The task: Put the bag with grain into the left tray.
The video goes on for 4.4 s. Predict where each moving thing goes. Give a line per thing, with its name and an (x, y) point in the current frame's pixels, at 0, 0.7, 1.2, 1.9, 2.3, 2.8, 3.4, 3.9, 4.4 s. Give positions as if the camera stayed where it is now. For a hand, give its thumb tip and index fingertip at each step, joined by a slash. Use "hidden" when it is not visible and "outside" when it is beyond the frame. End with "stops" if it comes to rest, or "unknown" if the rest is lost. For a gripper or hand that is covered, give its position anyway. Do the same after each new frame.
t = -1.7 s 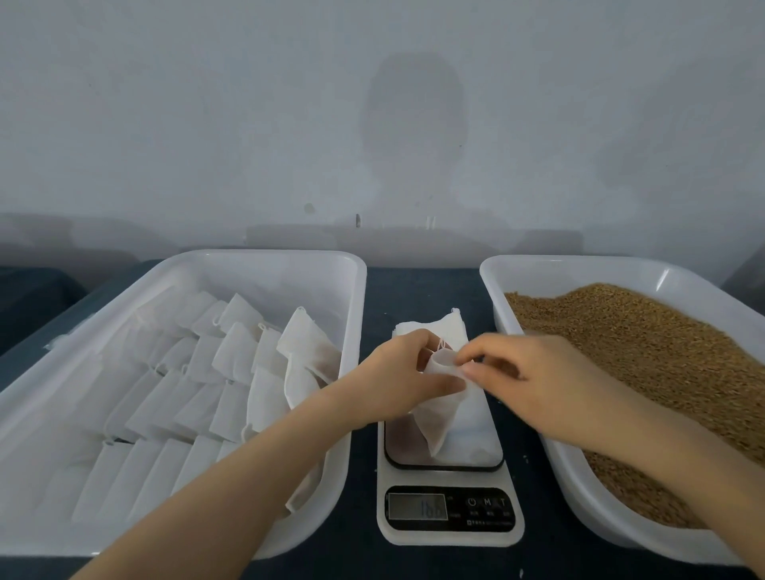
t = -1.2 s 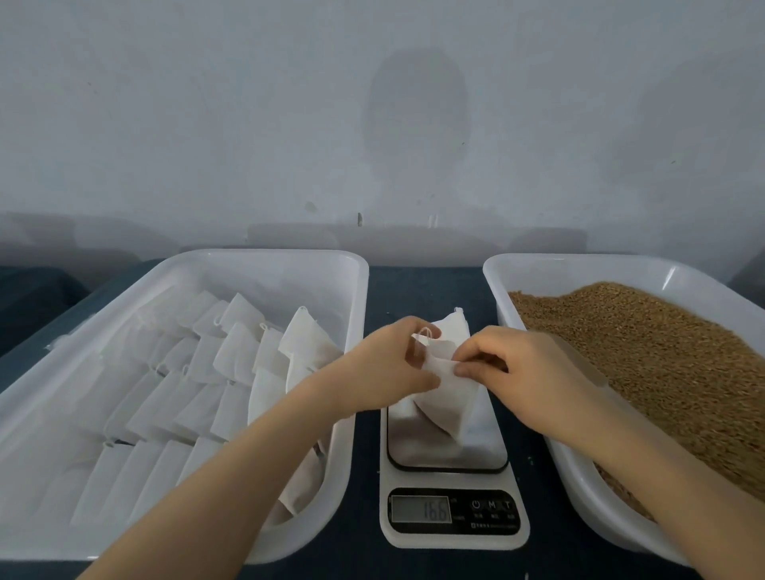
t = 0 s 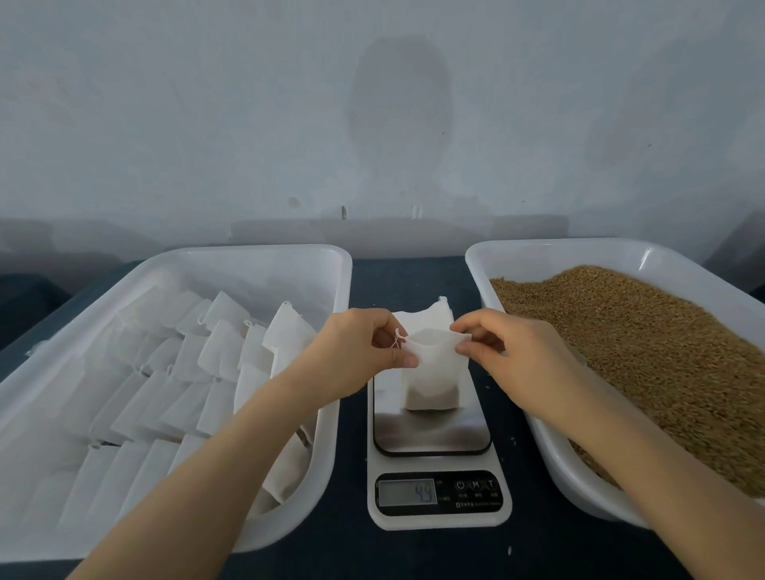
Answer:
white drawstring filter bag: (433, 371) (431, 372) (432, 372) (431, 379) (430, 378) (426, 387) (287, 254) (255, 303) (248, 308)
left hand: (421, 356)/(407, 343) (421, 356)/(407, 344) (421, 358)/(407, 345) (431, 360)/(394, 374) (427, 361)/(393, 377) (435, 379)/(422, 385) (271, 255)/(273, 269) (252, 319)/(233, 307) (423, 325)/(404, 321)
right hand: (457, 342)/(448, 325) (457, 339)/(448, 325) (457, 340)/(448, 325) (448, 337)/(439, 336) (443, 361)/(463, 365) (441, 369)/(450, 377) (469, 310)/(463, 309) (462, 306)/(456, 308) (482, 308)/(472, 310)

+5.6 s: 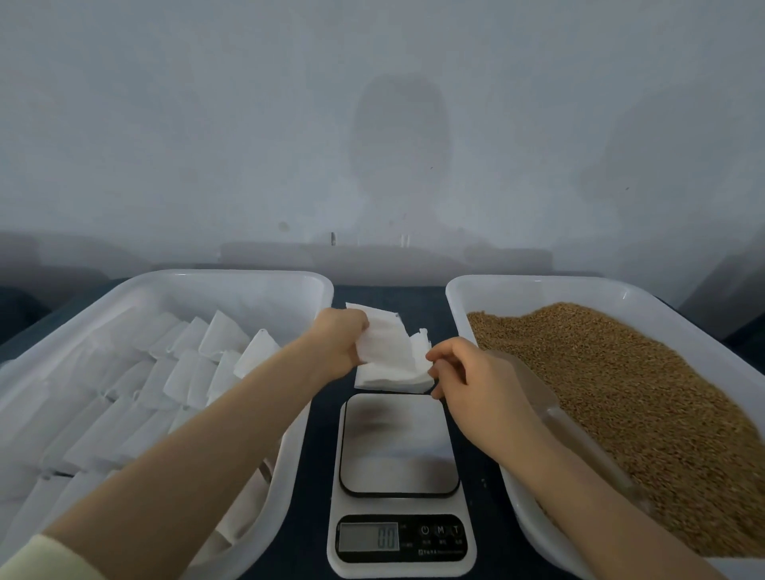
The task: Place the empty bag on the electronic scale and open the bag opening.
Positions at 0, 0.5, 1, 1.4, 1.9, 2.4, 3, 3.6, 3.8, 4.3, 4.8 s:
white drawstring filter bag: (382, 340) (416, 388) (411, 407) (398, 375) (380, 370) (384, 371) (399, 358) (397, 358) (402, 354) (399, 357) (403, 388)
left hand: (366, 331)/(372, 322) (404, 356)/(422, 370) (403, 387)/(409, 389) (397, 368)/(400, 372) (413, 380)/(409, 387) (409, 380)/(407, 386) (411, 375)/(404, 382) (375, 332)/(366, 321) (373, 336)/(379, 347) (396, 339)/(372, 306) (433, 421)/(423, 350)
right hand: (438, 354)/(427, 352) (442, 345)/(441, 323) (426, 364)/(424, 329) (419, 360)/(422, 355) (408, 369)/(395, 375) (412, 368)/(399, 377) (423, 373)/(405, 382) (435, 357)/(421, 361) (427, 357)/(418, 371) (414, 356)/(410, 362) (410, 380)/(411, 399)

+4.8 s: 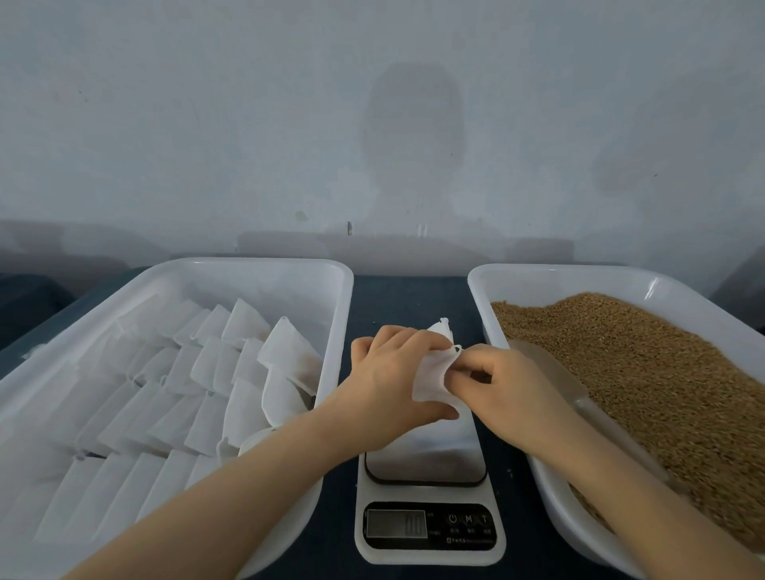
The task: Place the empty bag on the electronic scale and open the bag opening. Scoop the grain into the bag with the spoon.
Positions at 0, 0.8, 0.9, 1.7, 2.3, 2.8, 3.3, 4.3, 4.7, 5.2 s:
white drawstring filter bag: (435, 374) (432, 370) (433, 369) (433, 368) (434, 373) (434, 373) (433, 373) (413, 380) (408, 371) (413, 374)
clear plastic scoop: (577, 401) (557, 386) (555, 384) (575, 385) (563, 400) (564, 388) (558, 384) (529, 319) (493, 335) (492, 342)
left hand: (460, 410)/(450, 337) (457, 396)/(438, 327) (458, 397)/(439, 327) (457, 396)/(439, 331) (459, 398)/(443, 332) (458, 400)/(442, 334) (457, 402)/(443, 336) (443, 383)/(421, 331) (438, 378)/(414, 328) (437, 393)/(422, 338)
right hand: (438, 367)/(440, 387) (573, 368)/(577, 377) (581, 398)/(586, 399) (594, 405)/(605, 393) (555, 408)/(567, 403) (533, 388)/(561, 385) (542, 370)/(567, 385) (557, 328)/(560, 309) (537, 335)/(521, 307) (540, 343)/(522, 307)

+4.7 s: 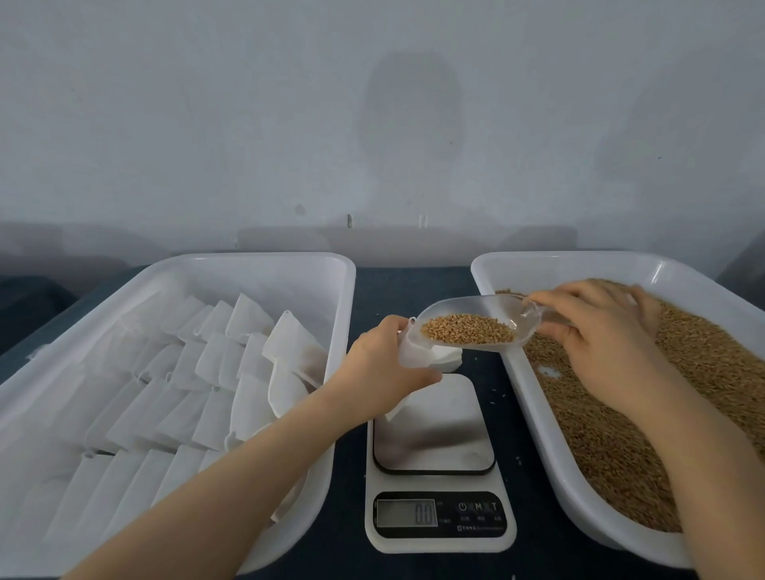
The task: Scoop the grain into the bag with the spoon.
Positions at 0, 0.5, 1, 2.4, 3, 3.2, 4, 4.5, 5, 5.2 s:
white drawstring filter bag: (412, 361) (417, 365) (418, 368) (422, 406) (422, 401) (424, 391) stops
clear plastic scoop: (498, 323) (497, 330) (497, 331) (509, 332) (517, 346) (544, 333) (608, 378) (602, 376) (601, 342) (558, 333)
left hand: (443, 368)/(418, 318) (442, 383)/(426, 328) (443, 387)/(431, 327) (472, 387)/(450, 348) (466, 383)/(444, 355) stops
right hand: (542, 322)/(526, 294) (545, 330)/(526, 295) (543, 321)/(521, 296) (573, 319)/(538, 308) (555, 330)/(533, 303) (586, 337)/(564, 317) (649, 378)/(630, 361) (628, 393)/(625, 368) (638, 359)/(620, 326) (602, 334)/(583, 308)

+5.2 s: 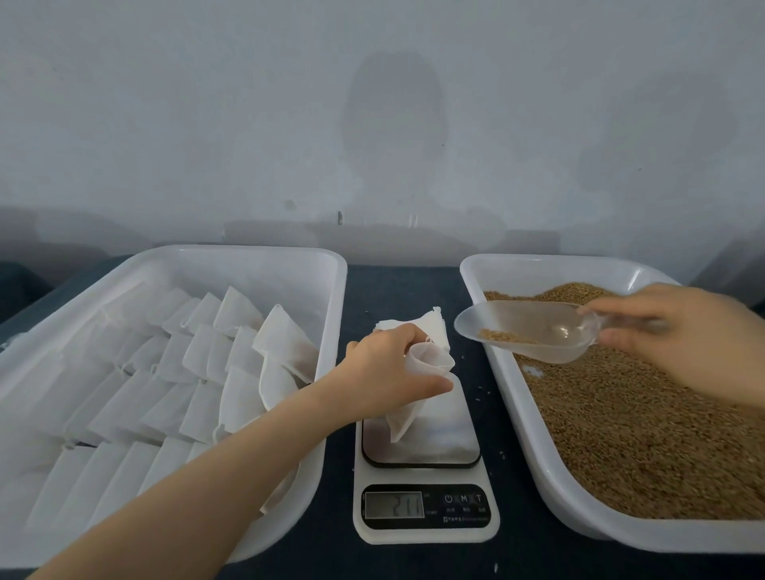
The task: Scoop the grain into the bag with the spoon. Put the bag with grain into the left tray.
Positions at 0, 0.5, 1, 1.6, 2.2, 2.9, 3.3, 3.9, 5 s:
white drawstring filter bag: (415, 387) (410, 402) (408, 403) (408, 402) (408, 394) (412, 392) (410, 396) (426, 374) (418, 386)
clear plastic scoop: (546, 331) (505, 335) (496, 324) (482, 318) (548, 279) (558, 338) (564, 371) stops
left hand: (454, 379)/(434, 348) (455, 380)/(434, 345) (456, 379)/(435, 346) (455, 378)/(430, 347) (446, 368)/(428, 346) (447, 368)/(428, 345) (444, 382)/(425, 343) (419, 354)/(408, 343) (407, 375)/(404, 365)
right hand: (587, 334)/(570, 308) (539, 304)/(516, 280) (523, 289)/(498, 269) (564, 295)/(526, 280) (577, 308)/(593, 313) (469, 329)/(465, 331) (423, 361)/(420, 362) (446, 344)/(433, 332) (443, 358)/(434, 351)

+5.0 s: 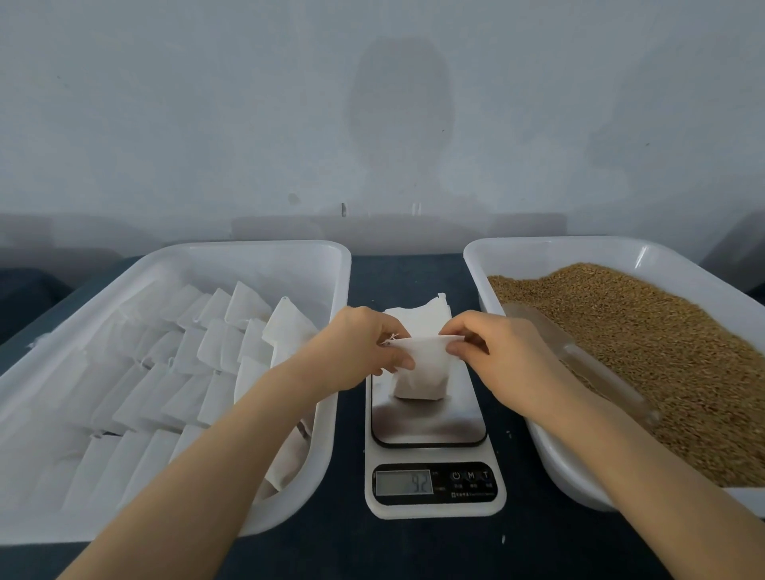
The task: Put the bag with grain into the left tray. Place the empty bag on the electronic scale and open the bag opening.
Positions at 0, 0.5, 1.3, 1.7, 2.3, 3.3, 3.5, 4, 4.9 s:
white drawstring filter bag: (422, 368) (422, 368) (422, 370) (423, 362) (340, 249) (273, 299) (263, 307) stops
white drawstring filter bag: hidden hidden hidden hidden (420, 321) (420, 321) (420, 321) (438, 321) (423, 292)
left hand: (412, 359)/(409, 350) (412, 358)/(409, 347) (426, 364)/(423, 342) (421, 349)/(399, 368) (324, 250)/(319, 257) (311, 255)/(308, 255) (407, 306)/(398, 306) (411, 320)/(407, 326) (411, 293)/(425, 286)
right hand: (446, 341)/(438, 335) (447, 340)/(439, 334) (447, 341)/(437, 339) (431, 353)/(430, 345) (451, 324)/(445, 315) (469, 308)/(455, 310) (474, 308)/(459, 311) (472, 308)/(456, 311) (476, 286)/(465, 287)

